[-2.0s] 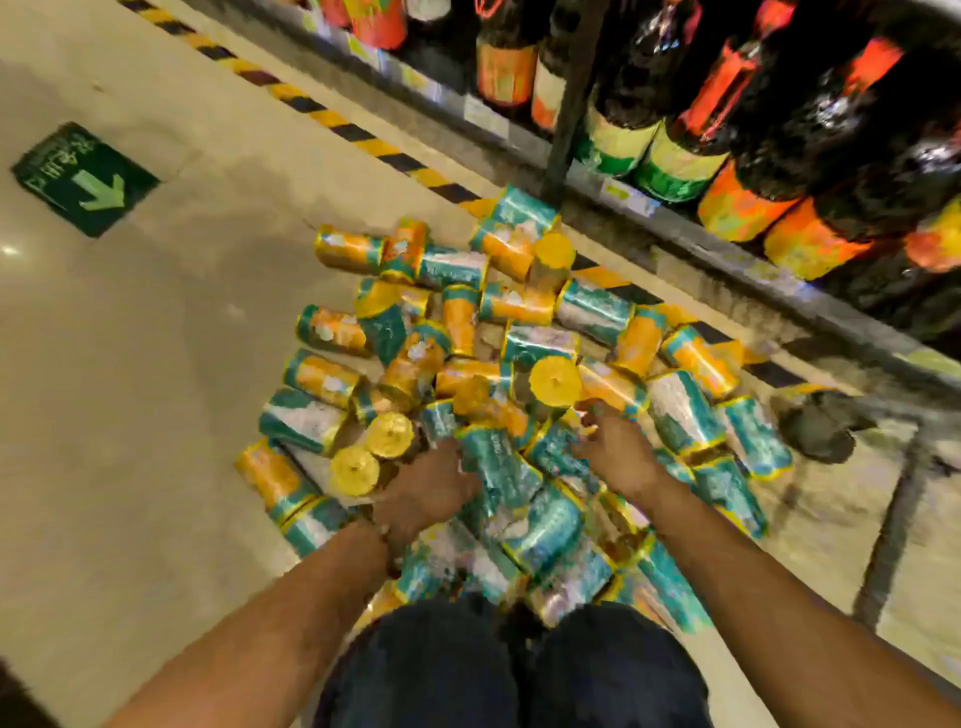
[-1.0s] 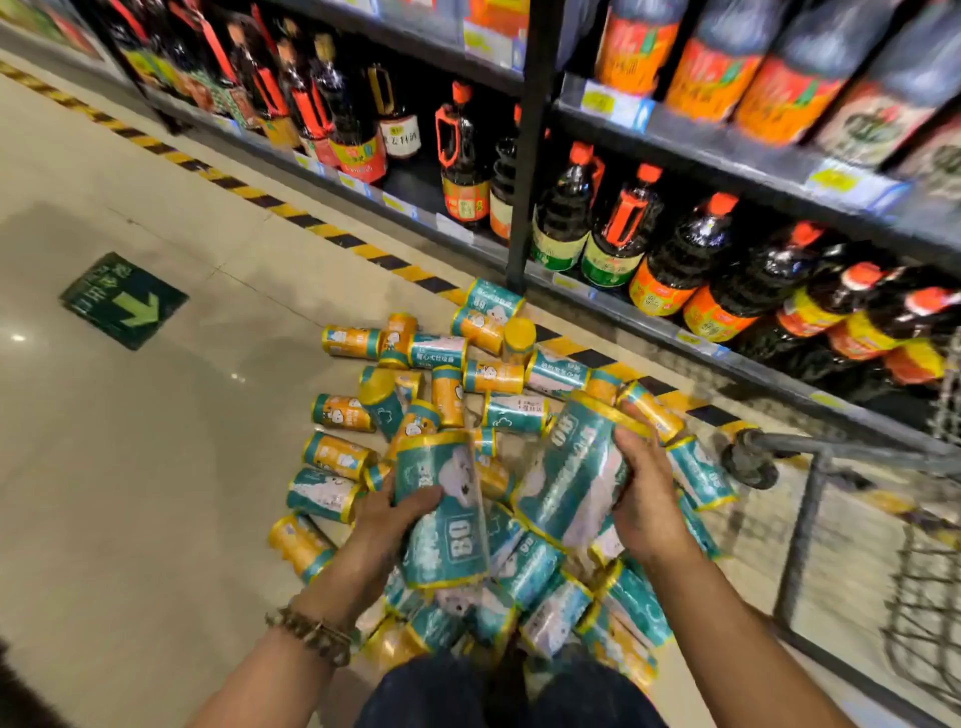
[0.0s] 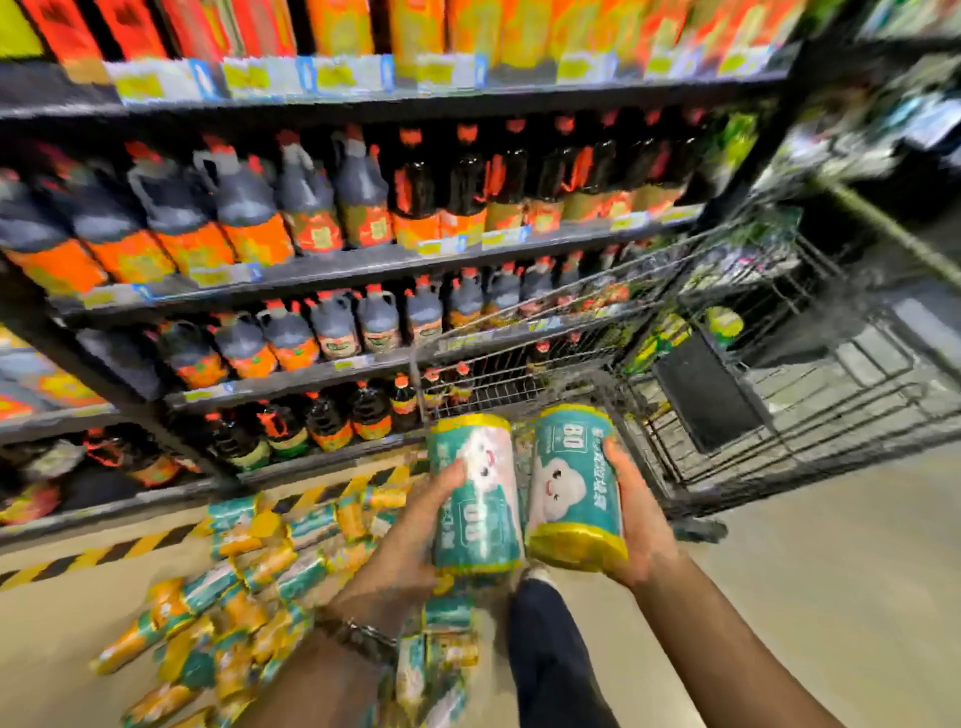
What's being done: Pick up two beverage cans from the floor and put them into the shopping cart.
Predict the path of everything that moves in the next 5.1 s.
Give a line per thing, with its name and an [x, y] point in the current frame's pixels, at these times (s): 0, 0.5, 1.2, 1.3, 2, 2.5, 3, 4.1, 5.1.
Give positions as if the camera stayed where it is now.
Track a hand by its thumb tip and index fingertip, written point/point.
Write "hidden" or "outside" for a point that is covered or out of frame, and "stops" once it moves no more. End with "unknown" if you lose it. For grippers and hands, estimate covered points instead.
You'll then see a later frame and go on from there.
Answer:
teal can with yellow rims: [476, 495] [562, 384] [580, 383] stops
teal can with yellow rims: [575, 488] [623, 371] [605, 370] stops
teal can with yellow rims: [348, 721] [348, 721] [348, 721] [348, 721] [348, 721] [348, 721] [348, 721] outside [562, 406]
orange can with teal band: [303, 633] [303, 633] [303, 633] [303, 633] [303, 633] [303, 633] [303, 633] [281, 634] [616, 378]
left hand: [470, 472]/[488, 472] [566, 360]/[557, 373] [592, 376]/[573, 374] [596, 384]/[576, 374] [493, 378]/[490, 366] outside outside outside [575, 386]/[556, 372]
right hand: [594, 446]/[544, 457] [609, 348]/[619, 371] [592, 364]/[604, 364] [597, 369]/[607, 358] [498, 374]/[490, 366] [206, 666]/[199, 637] [295, 664]/[283, 651] [269, 622]/[273, 622] [606, 372]/[600, 383]

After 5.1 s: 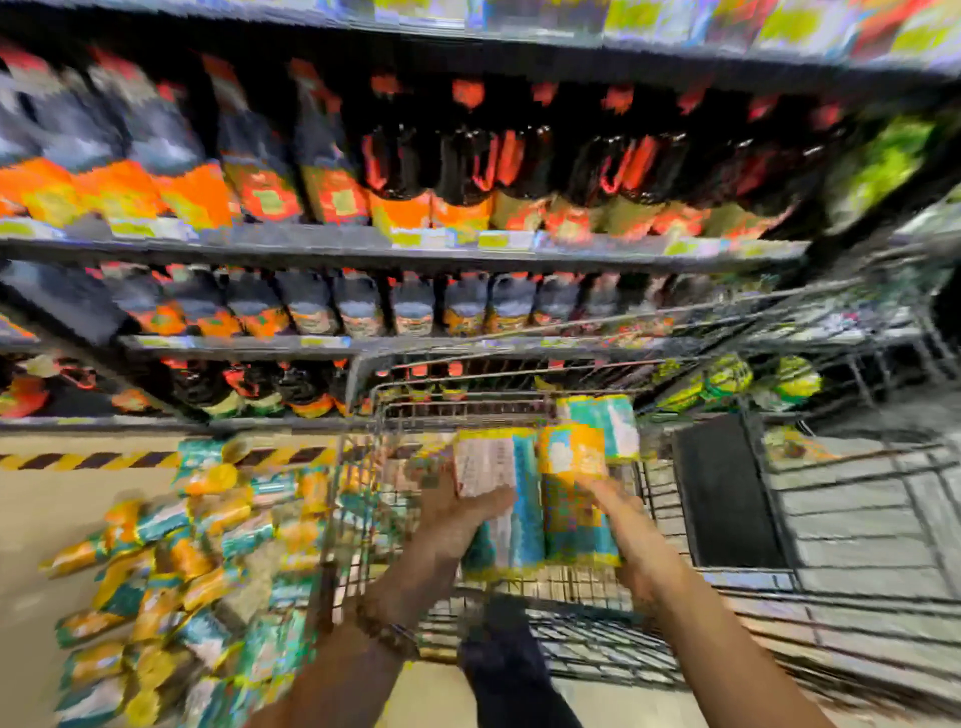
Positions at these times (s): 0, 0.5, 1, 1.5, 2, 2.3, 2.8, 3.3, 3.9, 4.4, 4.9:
teal can with yellow rims: [499, 503] [585, 428] [597, 424] [612, 415] stops
orange can with teal band: [577, 492] [645, 424] [636, 413] stops
orange can with teal band: [143, 708] [143, 708] [143, 708] [143, 708] [143, 708] [143, 708] [143, 708] [143, 708] [131, 713] outside outside
orange can with teal band: [155, 669] [155, 669] [155, 669] [155, 669] [155, 669] [155, 669] [155, 669] [155, 669] [146, 670] outside outside
left hand: [513, 492]/[493, 466] [609, 419]/[591, 405] [619, 415]/[589, 408] [621, 421]/[611, 410] [483, 447]/[469, 440] [167, 625]/[142, 610] outside outside [160, 702]/[119, 707] outside outside
right hand: [571, 475]/[564, 480] [632, 417]/[647, 418] [626, 412]/[638, 410] [652, 414]/[661, 397] [487, 438]/[494, 414] [206, 569]/[183, 541] outside/[23, 717] [164, 702]/[146, 672] [150, 691]/[146, 652] outside outside

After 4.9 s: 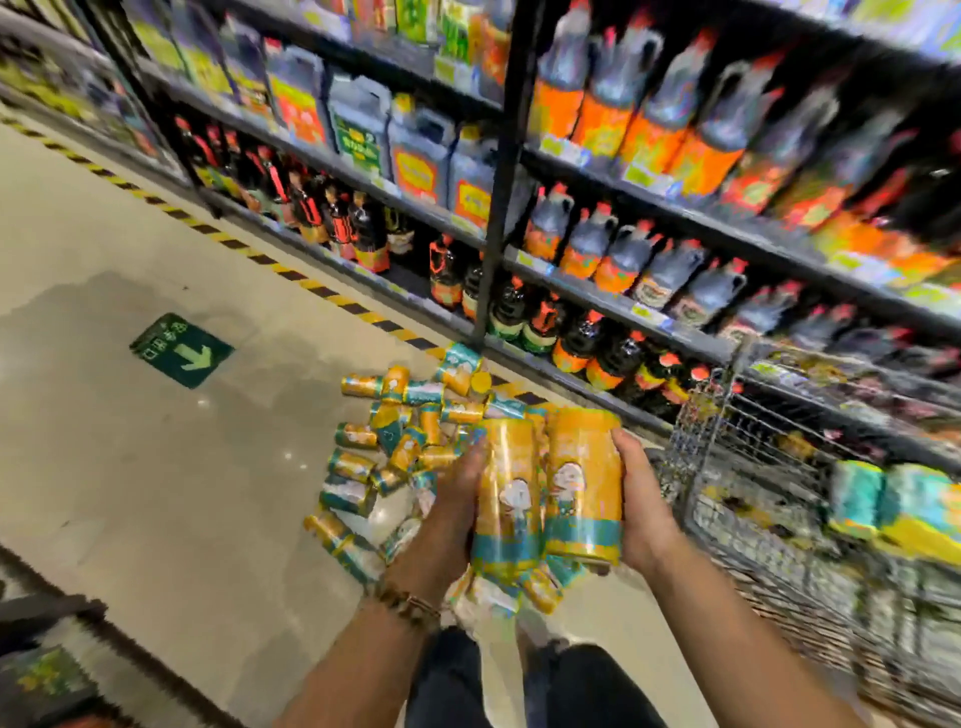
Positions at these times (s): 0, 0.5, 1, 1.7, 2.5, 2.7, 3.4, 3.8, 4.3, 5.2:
orange can with teal band: [506, 495] [913, 509] outside stops
orange can with teal band: [583, 485] outside outside outside stops
teal can with yellow rims: [404, 533] [404, 533] [404, 533] [404, 533] [404, 533] [404, 533] [404, 533] [404, 533] [400, 528] [479, 510]
teal can with yellow rims: [422, 557] [422, 557] [422, 557] [422, 557] [422, 557] [422, 557] [422, 557] [422, 557] [417, 562] [569, 478]
left hand: [491, 443]/[529, 466] [945, 480]/[948, 502] outside outside [827, 460]/[801, 439] [686, 474]/[659, 452] [411, 591]/[394, 579] [408, 555]/[393, 542] [408, 542]/[386, 519] [491, 517]/[478, 491]
right hand: [607, 427]/[561, 441] outside outside outside [824, 439]/[816, 413] [677, 453]/[670, 421] [457, 543]/[452, 516] [430, 571]/[420, 553] [427, 561]/[406, 541] [583, 490]/[568, 489]

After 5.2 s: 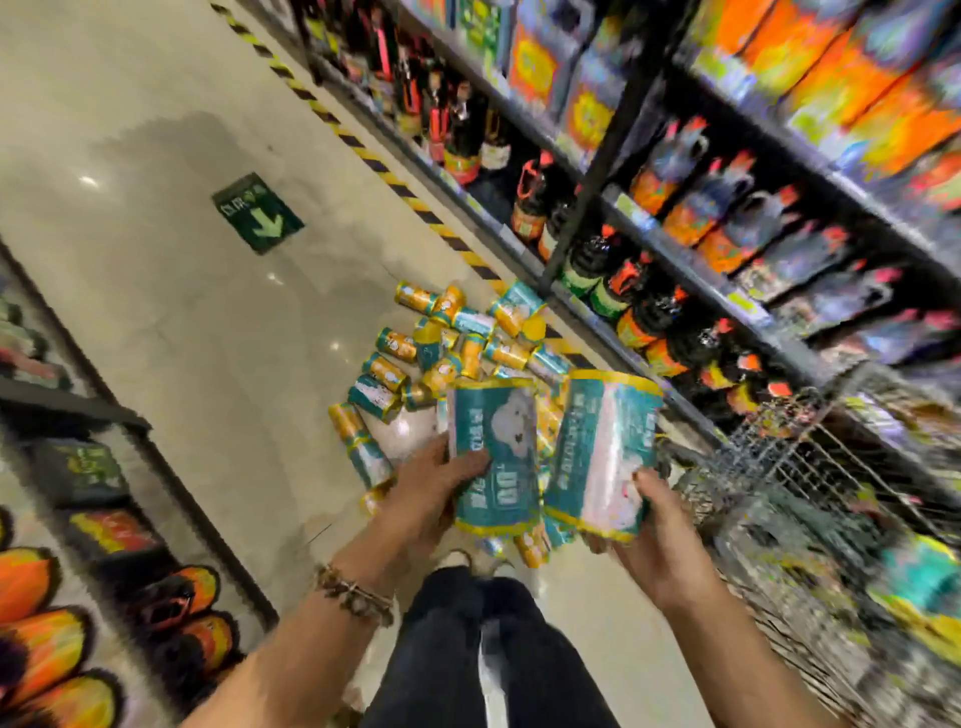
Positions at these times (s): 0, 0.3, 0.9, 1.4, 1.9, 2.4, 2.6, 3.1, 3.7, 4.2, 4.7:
teal can with yellow rims: [494, 455] [796, 559] outside [887, 518] [870, 514] [863, 508] stops
teal can with yellow rims: [604, 453] [911, 613] outside [921, 549] [906, 548] stops
left hand: [505, 467]/[499, 435] [750, 558]/[739, 497] outside/[960, 568] [897, 538]/[847, 510] [870, 535]/[848, 503] [918, 529]/[897, 488] [939, 507]/[937, 462] [454, 458]/[440, 427] [466, 477]/[466, 453] [483, 459]/[475, 428] [483, 444]/[474, 434]
right hand: [618, 472]/[598, 464] [923, 643]/[813, 572] outside [891, 539]/[914, 554] [872, 542]/[915, 559] [907, 535]/[937, 526] [851, 487]/[897, 464] [501, 436]/[512, 404] [515, 460]/[522, 450] [503, 449]/[522, 423] [521, 442]/[529, 430]

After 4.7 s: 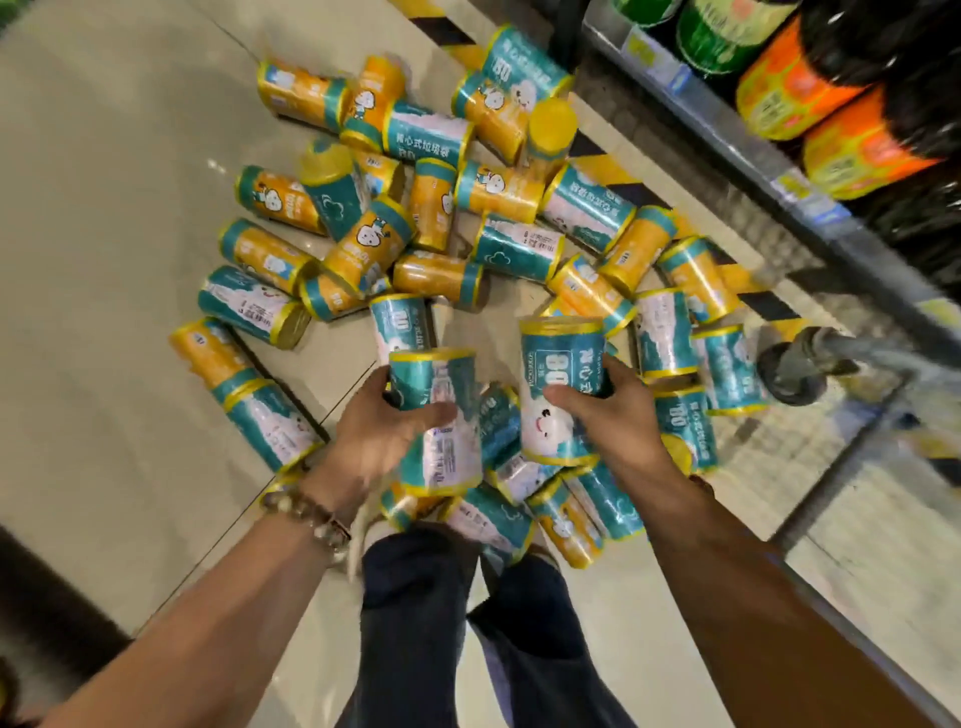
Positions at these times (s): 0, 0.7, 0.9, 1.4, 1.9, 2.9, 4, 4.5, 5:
teal can with yellow rims: [437, 420] hidden hidden hidden outside outside stops
teal can with yellow rims: [563, 390] hidden hidden hidden outside hidden hidden hidden hidden
teal can with yellow rims: [497, 420] hidden hidden hidden hidden hidden [471, 379] [460, 383] hidden
teal can with yellow rims: [522, 471] hidden hidden hidden hidden hidden [492, 425] [516, 440] hidden

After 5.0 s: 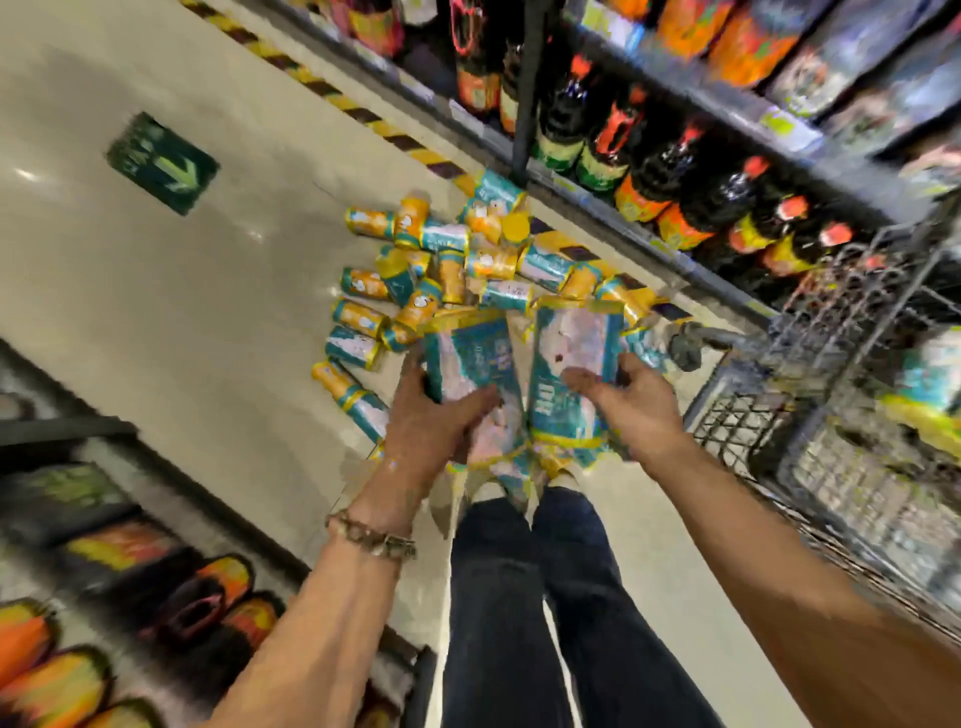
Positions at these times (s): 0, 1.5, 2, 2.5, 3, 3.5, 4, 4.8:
teal can with yellow rims: [475, 387] outside outside outside stops
teal can with yellow rims: [574, 375] outside outside outside stops
teal can with yellow rims: [442, 356] [442, 356] [442, 356] [442, 356] [442, 356] [442, 356] [441, 355] [445, 391]
teal can with yellow rims: [562, 381] [562, 381] [562, 381] [562, 381] [562, 381] [562, 381] [568, 382] [544, 391]
left hand: [500, 394]/[466, 354] outside outside [933, 381]/[900, 337] [436, 470]/[405, 438] [420, 444]/[407, 428] [454, 358]/[421, 346] [451, 379]/[438, 362]
right hand: [563, 372]/[576, 365] outside outside outside [562, 398]/[561, 355] [520, 407]/[525, 394] [557, 406]/[546, 386] [543, 348]/[537, 345]

